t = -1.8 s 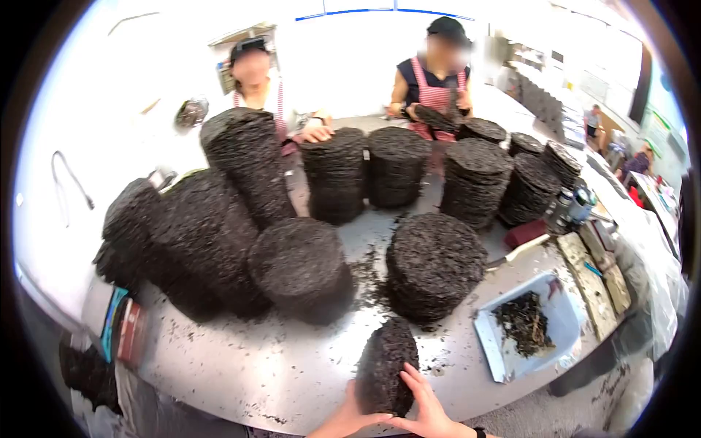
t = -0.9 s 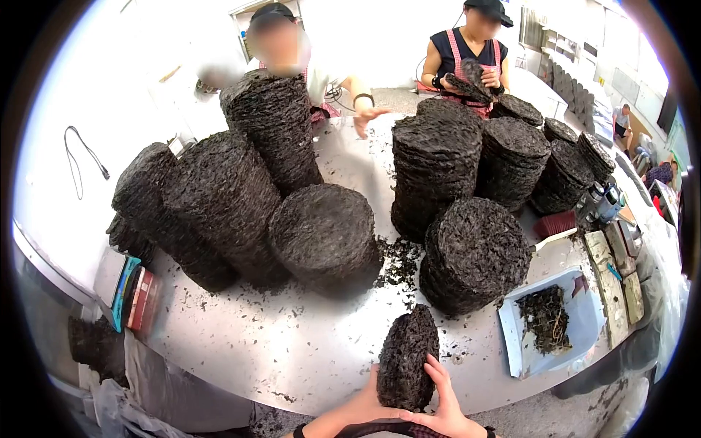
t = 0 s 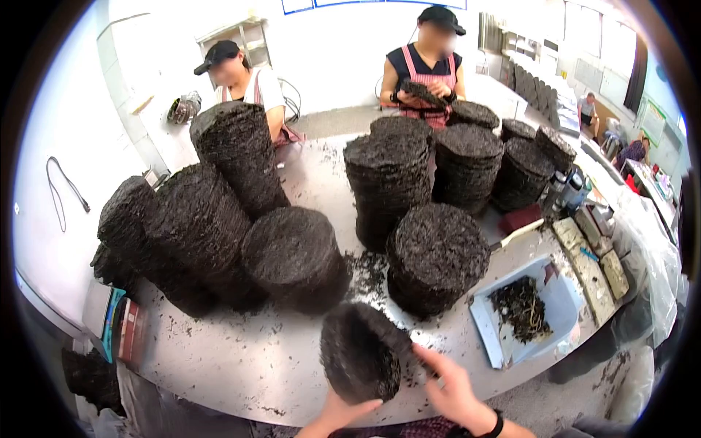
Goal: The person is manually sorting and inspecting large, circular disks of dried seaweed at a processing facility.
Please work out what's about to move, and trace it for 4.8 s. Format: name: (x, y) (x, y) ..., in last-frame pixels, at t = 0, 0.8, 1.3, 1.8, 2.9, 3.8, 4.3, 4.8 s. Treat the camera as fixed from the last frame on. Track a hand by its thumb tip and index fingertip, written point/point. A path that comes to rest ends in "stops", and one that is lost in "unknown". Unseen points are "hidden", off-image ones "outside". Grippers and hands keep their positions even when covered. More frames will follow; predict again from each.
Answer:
small batch of seaweed disks: (357, 359) (348, 355) (347, 362) (343, 364) (339, 359) (339, 366) (366, 361) (366, 362)
dried seaweed disk: (392, 333) (418, 317) (412, 324) (411, 330) (404, 334) (403, 335) (459, 296) (464, 298)
left hand: (377, 400)/(357, 367) (363, 400)/(352, 369) (363, 396)/(346, 361) (361, 400)/(341, 368) (356, 396)/(350, 369) (355, 399)/(354, 371) stops
right hand: (424, 379)/(421, 347) (460, 341)/(458, 318) (455, 342)/(453, 337) (452, 350)/(445, 335) (451, 351)/(443, 338) (454, 355)/(447, 344) (508, 329)/(503, 310) (509, 328)/(506, 306)

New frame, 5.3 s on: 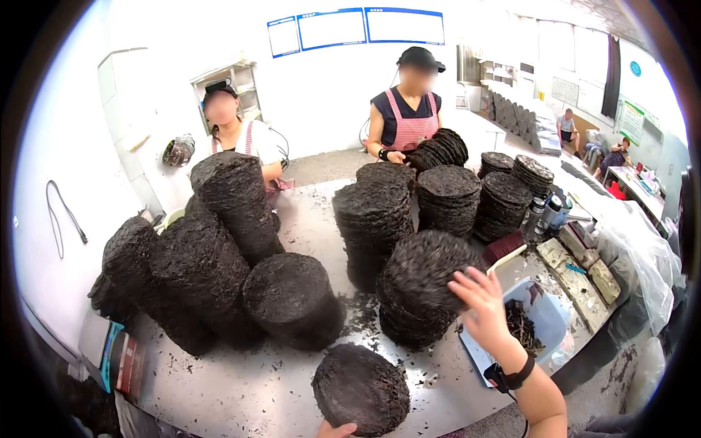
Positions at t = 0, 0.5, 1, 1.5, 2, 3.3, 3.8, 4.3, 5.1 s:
small batch of seaweed disks: (360, 390) (363, 384) (363, 379) (363, 386) (365, 376) (386, 391) (375, 381) (338, 379) (347, 371)
dried seaweed disk: hidden hidden hidden hidden hidden hidden hidden (369, 358) (444, 278)
left hand: (357, 420)/(352, 400) (351, 415)/(348, 394) (372, 417)/(359, 392) (375, 426)/(355, 386) (392, 420)/(353, 382) (375, 425)/(373, 410) (366, 417)/(363, 397) (356, 414)/(345, 393) (326, 412)/(329, 389)
right hand: (463, 311)/(456, 286) (446, 364)/(442, 349) (389, 435)/(387, 384) (376, 432)/(374, 386) (387, 419)/(386, 379) (419, 391)/(420, 387) (418, 413)/(421, 390) (402, 402)/(389, 375) (454, 346)/(449, 335)

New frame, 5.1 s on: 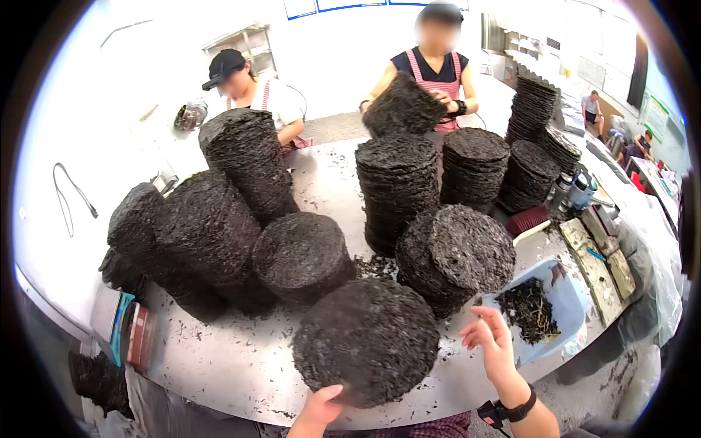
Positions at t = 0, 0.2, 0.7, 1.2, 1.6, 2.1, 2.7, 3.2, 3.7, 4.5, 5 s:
small batch of seaweed disks: (359, 344) (365, 346) (373, 358) (375, 354) (418, 326) (420, 314) (381, 349) (355, 391) (354, 383) (427, 344) (426, 347)
dried seaweed disk: hidden (392, 336) (467, 242) (470, 241) (473, 233) (482, 210) (485, 216) stops
tall stack of seaweed disks: (447, 263) (447, 263) (447, 263) (447, 260) (458, 251) (460, 235) stops
left hand: (335, 388)/(340, 362) (349, 395)/(349, 367) (358, 393)/(353, 366) (369, 384)/(367, 367) (412, 344)/(410, 330) (414, 332)/(413, 319) (386, 398)/(378, 358) (365, 435)/(362, 410) (368, 429)/(360, 403) (386, 367)/(364, 345) (395, 368)/(375, 348)
right hand: (476, 325)/(471, 312) (454, 342)/(457, 322) (492, 285)/(509, 253) (436, 295)/(444, 257) (455, 284)/(453, 253) (465, 268)/(464, 233) (405, 401)/(401, 369) (418, 412)/(420, 388) (391, 415)/(387, 403) (471, 357)/(479, 345) (465, 347)/(467, 340)

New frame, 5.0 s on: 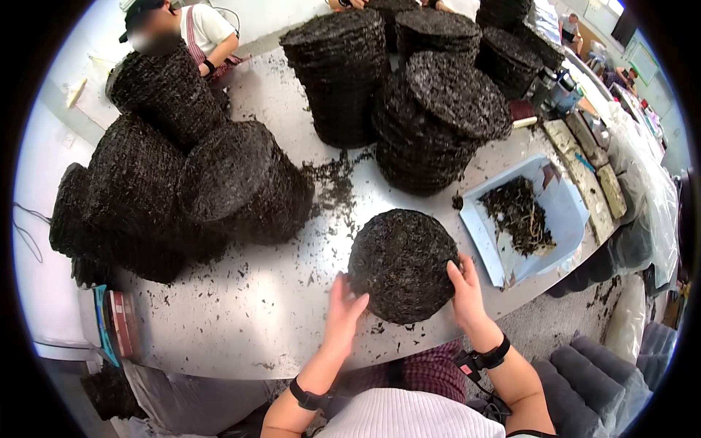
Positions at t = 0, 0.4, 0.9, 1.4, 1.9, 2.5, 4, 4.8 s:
small batch of seaweed disks: (402, 265) (397, 273) (451, 78) stops
thick batch of seaweed disks: (229, 171) (229, 171) (229, 171) (233, 169) (327, 274) (308, 306) (311, 311) (317, 313)
left hand: (367, 298)/(341, 273) (350, 298)/(339, 275) (310, 301)/(289, 273) (196, 211)/(196, 212) (336, 342)/(297, 297) (313, 366)/(303, 330) (328, 369)/(300, 331) (337, 368)/(310, 333)
right hand: (451, 264)/(451, 253) (447, 271)/(443, 254) (507, 86)/(518, 77) (255, 246)/(236, 190) (358, 347)/(369, 308) (430, 310)/(438, 280) (448, 293)/(469, 265) (409, 336)/(402, 308)

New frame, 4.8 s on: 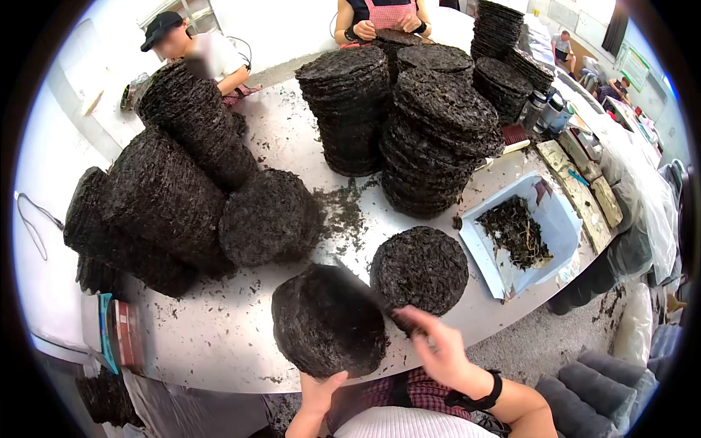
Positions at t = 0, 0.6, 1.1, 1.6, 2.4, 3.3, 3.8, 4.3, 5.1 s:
thick batch of seaweed disks: (328, 323) (333, 322) (339, 323) (320, 321) (309, 324) (315, 317) (317, 304) (332, 316) (315, 323)
dried seaweed disk: (370, 298) (421, 271) (421, 271) hidden hidden hidden hidden hidden hidden
left hand: (347, 373)/(321, 342) (352, 376)/(329, 346) (349, 380)/(332, 351) (325, 375)/(308, 343) (333, 380)/(313, 351) (322, 377)/(302, 340) (325, 358)/(305, 327) (374, 379)/(344, 339) (328, 382)/(315, 348)
right hand: (415, 337)/(408, 310) (360, 381)/(360, 354) (368, 381)/(365, 356) (460, 300)/(463, 276) (356, 376)/(339, 352) (469, 316)/(477, 302) (465, 312)/(483, 287) (367, 376)/(367, 335) (468, 296)/(479, 267)

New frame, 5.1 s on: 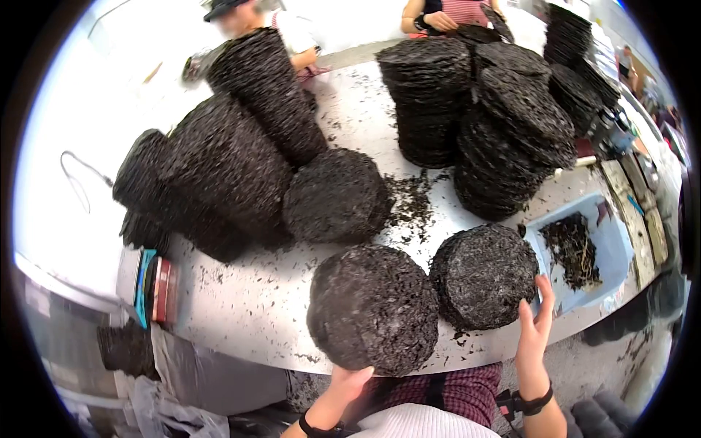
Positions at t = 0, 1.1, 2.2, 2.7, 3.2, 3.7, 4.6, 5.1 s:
thick batch of seaweed disks: (372, 310) (360, 310) (368, 298) (393, 303) (366, 298) (393, 292) (483, 274) (479, 258)
dried seaweed disk: hidden hidden (494, 275) (509, 270) hidden hidden hidden hidden
dried seaweed disk: hidden hidden hidden (426, 304) (476, 285) (494, 279) hidden hidden
left hand: (371, 371)/(365, 335) (370, 365)/(359, 334) (358, 352)/(345, 330) (373, 354)/(369, 321) (360, 344)/(352, 320) (376, 337)/(367, 310) (462, 284)/(429, 264) (433, 291)/(413, 260)
right hand: (523, 306)/(539, 279) (467, 339)/(474, 303) (528, 319)/(531, 303) (491, 328)/(488, 310) (528, 313)/(532, 299) (546, 314)/(546, 307) (524, 283)/(530, 271) (525, 269)/(534, 234)

